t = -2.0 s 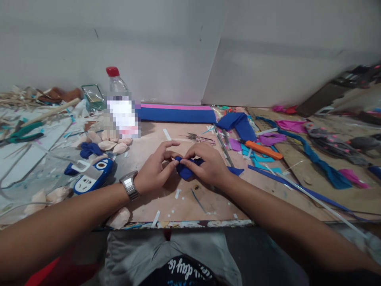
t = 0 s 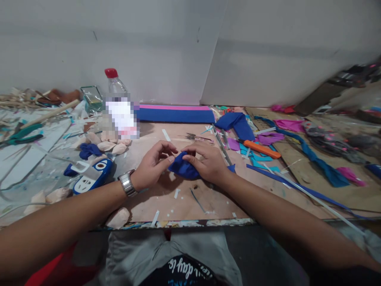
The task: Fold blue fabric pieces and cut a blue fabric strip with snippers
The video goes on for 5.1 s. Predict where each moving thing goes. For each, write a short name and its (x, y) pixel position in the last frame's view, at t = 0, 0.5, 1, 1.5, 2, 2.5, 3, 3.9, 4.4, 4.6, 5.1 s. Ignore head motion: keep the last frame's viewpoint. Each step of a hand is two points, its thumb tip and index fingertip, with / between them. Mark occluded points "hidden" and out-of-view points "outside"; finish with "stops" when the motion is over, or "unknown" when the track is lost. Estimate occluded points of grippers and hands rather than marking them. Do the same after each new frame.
blue fabric piece: (185, 166) (183, 172) (185, 165) (188, 160) (189, 157) (181, 172) (178, 170) (179, 168) (179, 171) (179, 172) (181, 169)
left hand: (176, 157)/(175, 151) (180, 160)/(178, 154) (182, 160)/(176, 157) (176, 151)/(170, 157) (176, 150)/(170, 157) (183, 162)/(180, 154) (177, 155)/(178, 154) (178, 158)/(178, 152) (180, 158)/(180, 152) (180, 159)/(179, 151) (181, 166)/(182, 151)
right hand: (182, 156)/(181, 153) (178, 166)/(175, 159) (183, 156)/(184, 152) (192, 147)/(193, 144) (193, 143)/(194, 143) (178, 169)/(178, 162) (180, 165)/(181, 163) (179, 162)/(184, 163) (180, 162)/(182, 160) (181, 163)/(173, 157) (181, 162)/(175, 159)

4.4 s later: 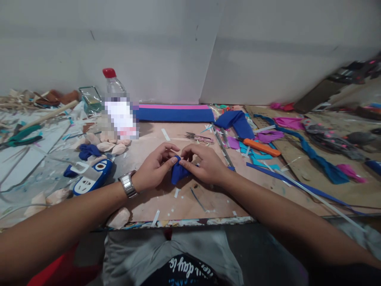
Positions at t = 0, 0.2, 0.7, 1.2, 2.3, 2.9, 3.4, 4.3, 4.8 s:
left hand: (179, 158)/(179, 151) (180, 158)/(179, 150) (181, 165)/(181, 150) (178, 171)/(183, 152) (181, 164)/(183, 155) (176, 158)/(180, 153) (177, 162)/(180, 159) stops
right hand: (180, 161)/(182, 160) (180, 162)/(173, 157) (181, 161)/(175, 158) (182, 156)/(181, 153) (180, 161)/(182, 163) (179, 163)/(182, 162) (179, 164)/(181, 166) (179, 163)/(180, 164) (178, 163)/(181, 162)

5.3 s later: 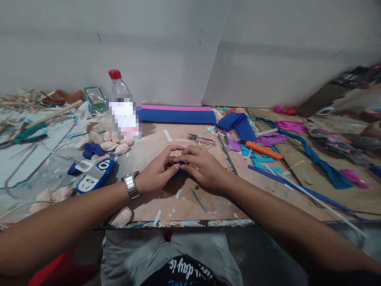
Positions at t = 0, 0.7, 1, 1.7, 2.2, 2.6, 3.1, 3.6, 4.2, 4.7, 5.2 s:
blue fabric piece: (180, 168) (185, 160) (184, 167) (182, 163) (179, 163) (179, 163) (178, 160) (180, 162) (180, 162) (182, 164) (182, 166)
left hand: (183, 165)/(186, 149) (183, 162)/(178, 146) (182, 163)/(181, 151) (184, 163)/(182, 153) (181, 160)/(181, 154) (181, 162)/(181, 157) (178, 159)/(182, 154) (180, 160)/(184, 156) (183, 164)/(184, 152) (184, 163)/(185, 148) (184, 165)/(186, 148)
right hand: (181, 166)/(172, 161) (189, 150)/(187, 149) (182, 160)/(180, 154) (180, 166)/(183, 160) (182, 161)/(186, 161) (183, 163)/(184, 163) (184, 161)/(182, 160) (183, 161)/(184, 161) (182, 161)/(184, 159) (183, 161)/(184, 158) (183, 163)/(175, 158)

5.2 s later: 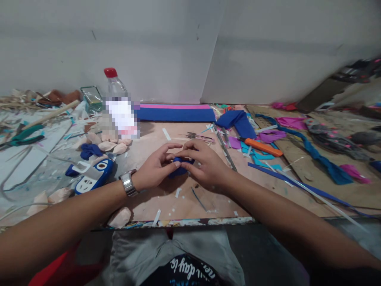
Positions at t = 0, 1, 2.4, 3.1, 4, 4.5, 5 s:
left hand: (183, 163)/(184, 147) (178, 155)/(176, 152) (180, 157)/(178, 146) (180, 159)/(181, 150) (180, 158)/(179, 152) (183, 163)/(181, 152) (182, 160)/(180, 151)
right hand: (182, 162)/(173, 157) (182, 161)/(184, 158) (185, 161)/(185, 161) (183, 163)/(175, 157) stops

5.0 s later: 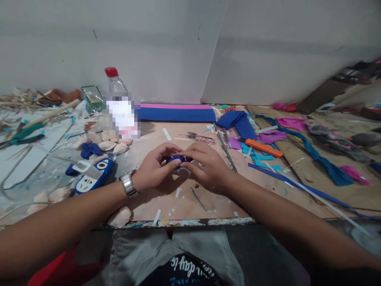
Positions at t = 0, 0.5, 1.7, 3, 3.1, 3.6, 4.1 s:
right hand: (181, 164)/(176, 157) (182, 167)/(180, 157) (182, 162)/(186, 162) (183, 161)/(182, 153) (182, 163)/(176, 155) (185, 158)/(181, 153) (182, 161)/(179, 156)

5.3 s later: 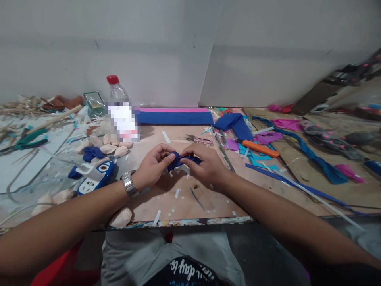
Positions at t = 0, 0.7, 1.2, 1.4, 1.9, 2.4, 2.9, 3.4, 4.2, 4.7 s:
left hand: (178, 154)/(175, 153) (182, 162)/(179, 156) (179, 158)/(177, 153) (179, 159)/(179, 154) (179, 159)/(183, 158) (179, 161)/(181, 158) (178, 158)/(180, 156) (177, 157)/(179, 157) (179, 158)/(181, 159) (182, 160)/(183, 161)
right hand: (180, 160)/(182, 157) (181, 159)/(184, 159) (181, 158)/(183, 159) (180, 159)/(184, 160) (181, 162)/(173, 157) (181, 161)/(176, 157) (180, 165)/(176, 154) (181, 161)/(182, 162) (180, 163)/(184, 163) (182, 164)/(176, 159)

